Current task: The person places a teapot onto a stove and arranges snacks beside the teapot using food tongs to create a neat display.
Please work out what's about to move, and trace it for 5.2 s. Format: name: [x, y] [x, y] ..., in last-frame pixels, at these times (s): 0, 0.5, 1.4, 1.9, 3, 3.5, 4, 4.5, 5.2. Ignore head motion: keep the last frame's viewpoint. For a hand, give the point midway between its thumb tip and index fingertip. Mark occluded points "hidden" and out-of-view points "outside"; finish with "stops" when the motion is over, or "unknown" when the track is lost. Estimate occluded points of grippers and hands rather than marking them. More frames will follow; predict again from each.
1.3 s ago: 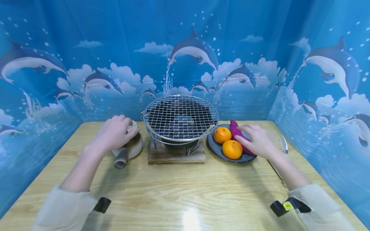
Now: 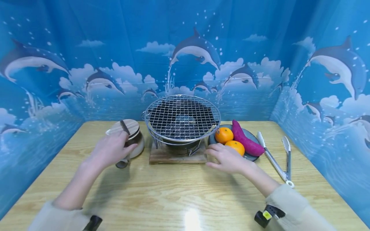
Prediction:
left hand: [130, 146] [127, 151] [129, 154] [128, 157] [117, 157] [116, 155] [110, 156] [108, 156] [107, 157]
right hand: [205, 159] [200, 162] [197, 165] stops

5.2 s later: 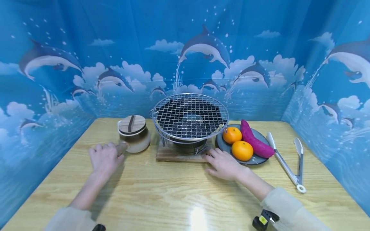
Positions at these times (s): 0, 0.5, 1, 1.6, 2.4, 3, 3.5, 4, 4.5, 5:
ceramic side-handle teapot with wooden lid: [134, 135] [134, 135] [132, 134] [127, 124] [128, 111] [130, 102] [130, 95] [136, 90] [143, 86] [154, 86]
left hand: [115, 153] [116, 154] [113, 154] [108, 146] [107, 130] [109, 121] [107, 114] [112, 108] [120, 103] [131, 101]

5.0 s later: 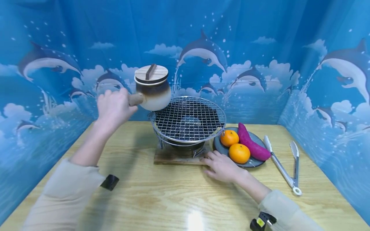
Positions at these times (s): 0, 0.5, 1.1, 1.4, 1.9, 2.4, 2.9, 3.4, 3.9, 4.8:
ceramic side-handle teapot with wooden lid: [153, 89] [161, 90] [167, 92] [168, 92] [171, 93] stops
left hand: [130, 103] [139, 104] [146, 104] [146, 105] [149, 105] [151, 106] [152, 105] [153, 105] [157, 105] [155, 149]

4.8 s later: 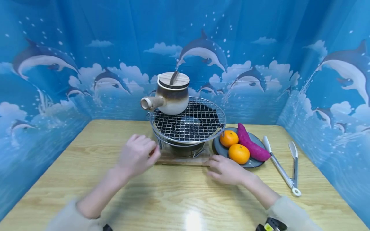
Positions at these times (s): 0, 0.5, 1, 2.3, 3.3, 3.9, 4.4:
left hand: [155, 150] [160, 162] [161, 162] stops
right hand: [206, 170] [213, 167] [228, 160] [273, 145] [281, 153] [281, 154] [282, 155]

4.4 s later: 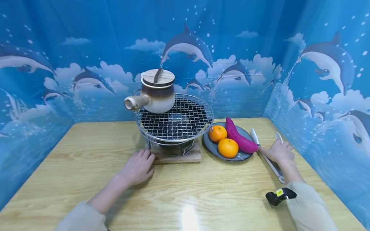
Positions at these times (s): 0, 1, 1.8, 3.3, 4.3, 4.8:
white-tipped metal food tongs: [272, 157] [275, 156] [279, 152] [284, 146] [282, 150] [272, 153]
right hand: [269, 147] [270, 150] [275, 148] [276, 144] [271, 146] [262, 149]

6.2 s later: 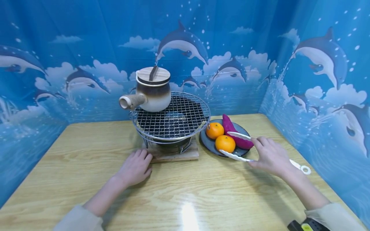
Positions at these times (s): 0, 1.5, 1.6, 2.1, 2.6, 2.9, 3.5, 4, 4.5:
white-tipped metal food tongs: [262, 153] [259, 153] [259, 153] [258, 153] [260, 151] [263, 148] [266, 143] [272, 136] [274, 130]
orange: [225, 144] [225, 144] [225, 144] [225, 144] [226, 140] [227, 137] [227, 131] [232, 123] [232, 118]
right hand: [250, 151] [248, 152] [248, 152] [249, 152] [251, 149] [253, 146] [257, 142] [263, 135] [264, 130]

